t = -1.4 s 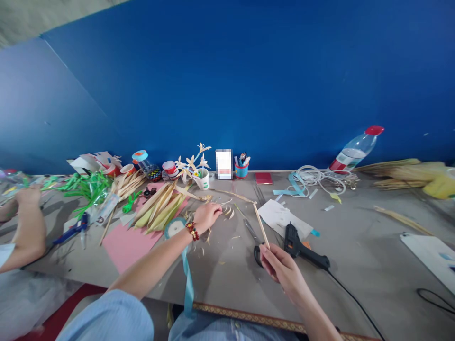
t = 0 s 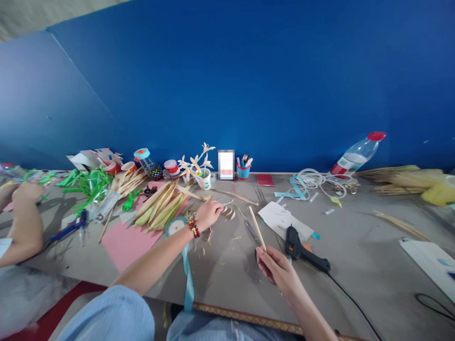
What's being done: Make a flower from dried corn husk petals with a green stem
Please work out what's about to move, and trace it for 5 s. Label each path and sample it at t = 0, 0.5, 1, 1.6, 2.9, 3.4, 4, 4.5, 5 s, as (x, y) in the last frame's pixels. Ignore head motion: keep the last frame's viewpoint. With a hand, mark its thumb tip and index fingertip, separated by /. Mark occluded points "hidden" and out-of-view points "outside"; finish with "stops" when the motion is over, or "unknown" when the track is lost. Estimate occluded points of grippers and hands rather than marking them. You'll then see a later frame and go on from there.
wooden chopstick: (262, 242) (235, 244) (232, 259) (227, 254) hidden hidden hidden hidden hidden
dried corn husk strip: hidden (198, 217) (203, 210) (214, 207) (237, 234) stops
left hand: (221, 207)/(223, 211) (193, 215)/(190, 220) (196, 223)/(196, 228) (203, 225)/(201, 232) (229, 246)/(226, 252) (224, 251)/(223, 255) (226, 250)/(225, 256) (224, 250)/(225, 249) (227, 246)/(227, 252)
right hand: (256, 247)/(260, 265) (250, 261)/(243, 255) (246, 263)/(240, 262) (238, 257)/(232, 259) (234, 243)/(234, 251) (229, 251)/(231, 258) (230, 249)/(232, 258) (234, 243)/(234, 252) (230, 248)/(231, 253)

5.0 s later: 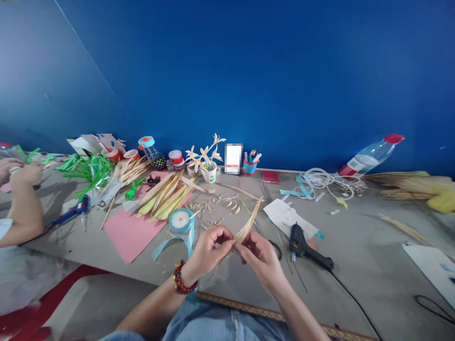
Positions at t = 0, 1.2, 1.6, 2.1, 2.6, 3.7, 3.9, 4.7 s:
wooden chopstick: hidden hidden (231, 246) (231, 246) (231, 246) (239, 244) (236, 236) (237, 239)
dried corn husk strip: (246, 229) (242, 228) (184, 209) (196, 222) (250, 225) (229, 205) (250, 216) (248, 224)
narrow corn husk piece: hidden hidden (303, 229) (187, 201) stops
left hand: (234, 240)/(233, 246) (228, 245)/(229, 249) (185, 219)/(183, 224) (194, 229)/(193, 238) (231, 248)/(228, 251) (212, 226)/(212, 230) (225, 237)/(224, 241) (232, 245)/(231, 251)
right hand: (237, 242)/(237, 247) (237, 250)/(240, 255) (292, 244)/(297, 252) (200, 207)/(199, 214) (246, 228)/(249, 236) (248, 248)/(244, 248) (244, 243)/(240, 250) (240, 241)/(239, 258)

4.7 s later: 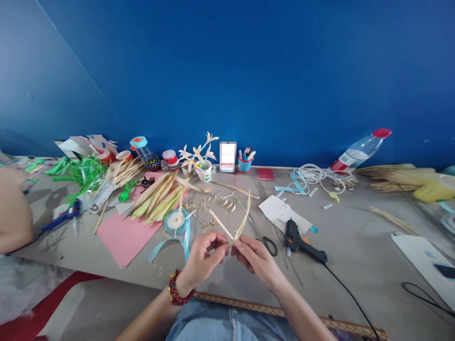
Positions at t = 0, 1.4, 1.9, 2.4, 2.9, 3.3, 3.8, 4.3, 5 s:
wooden chopstick: (232, 238) (247, 241) (225, 243) (234, 251) (253, 246) (258, 236) (224, 244) (241, 248) (228, 243)
dried corn husk strip: (243, 223) (237, 216) (244, 229) (226, 244) (234, 249) (237, 229) (231, 234) (229, 250) (237, 233)
left hand: (227, 244)/(227, 250) (216, 240)/(214, 246) (223, 247)/(222, 252) (220, 252)/(216, 258) (212, 249)/(209, 256) (212, 240)/(211, 244) (222, 248)/(221, 252) (213, 249)/(212, 255) (226, 246)/(225, 250)
right hand: (235, 239)/(235, 256) (251, 234)/(244, 251) (226, 245)/(232, 267) (233, 249)/(240, 274) (254, 245)/(266, 276) (260, 234)/(251, 247) (224, 246)/(228, 269) (241, 246)/(253, 276) (227, 244)/(228, 266)

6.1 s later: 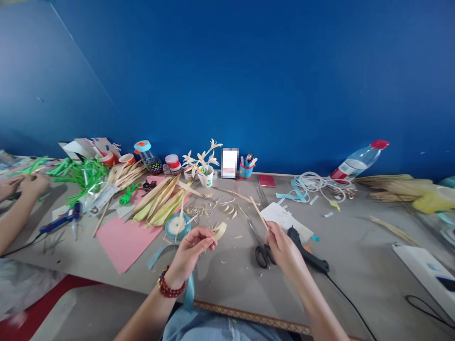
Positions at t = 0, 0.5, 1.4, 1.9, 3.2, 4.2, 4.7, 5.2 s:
wooden chopstick: (266, 225) (255, 214) (255, 221) stops
dried corn husk strip: (220, 231) (224, 229) (232, 234) (219, 227) (214, 221) (209, 221) (205, 225) (212, 228)
black-handled scissors: (261, 246) (261, 246) (261, 246) (260, 247) (235, 268) (222, 256) (219, 257) (234, 264)
left hand: (211, 238)/(211, 241) (217, 240)/(216, 239) (231, 245)/(230, 242) (220, 234)/(217, 236) (217, 227)/(218, 234) (213, 228)/(213, 237) (208, 228)/(209, 237) (213, 236)/(217, 241)
right hand: (268, 230)/(263, 226) (262, 222)/(256, 212) (233, 241)/(234, 247) (268, 254)/(264, 249) (238, 281)/(237, 277) (221, 264)/(226, 268) (217, 264)/(225, 269) (236, 276)/(237, 278)

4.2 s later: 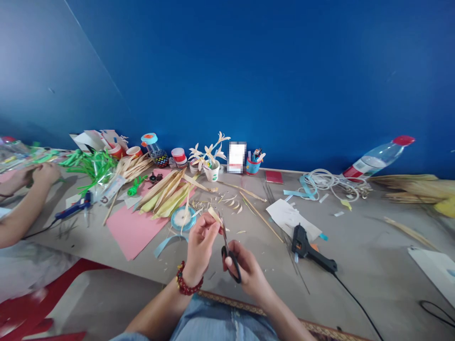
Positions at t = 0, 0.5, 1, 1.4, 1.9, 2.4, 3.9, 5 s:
dried corn husk strip: (215, 215) (211, 218) (218, 221) (229, 231) stops
black-handled scissors: (227, 250) (224, 250) (240, 258) (245, 266) (244, 266) (242, 265) (241, 258) (240, 261)
left hand: (219, 221)/(219, 231) (214, 222)/(214, 231) (219, 229)/(223, 235) (229, 242)/(228, 253) (232, 247)/(227, 256) (231, 248)/(225, 255) (227, 243)/(219, 249) (231, 239)/(227, 249)
right hand: (226, 257)/(230, 261) (222, 257)/(229, 262) (242, 270)/(242, 272) (252, 280)/(247, 278) (250, 279)/(246, 279) (247, 281)/(244, 281) (243, 267)/(249, 272) (241, 269)/(244, 275)

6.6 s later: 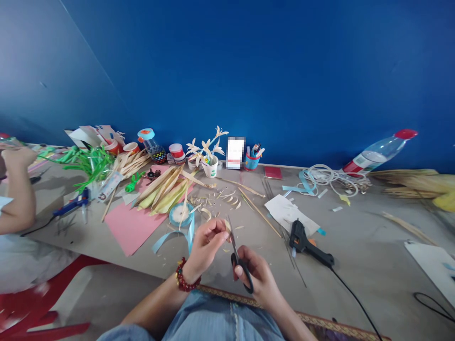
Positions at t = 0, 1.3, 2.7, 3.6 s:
dried corn husk strip: (227, 227) (227, 225) (238, 235) (224, 224)
black-handled scissors: (237, 255) (236, 255) (252, 234) (243, 255)
left hand: (228, 231)/(226, 240) (228, 231)/(228, 238) (234, 249)/(230, 254) (225, 227)/(225, 234)
right hand: (236, 266)/(241, 270) (231, 267)/(243, 272) (240, 249)/(245, 241) (244, 272)/(245, 268)

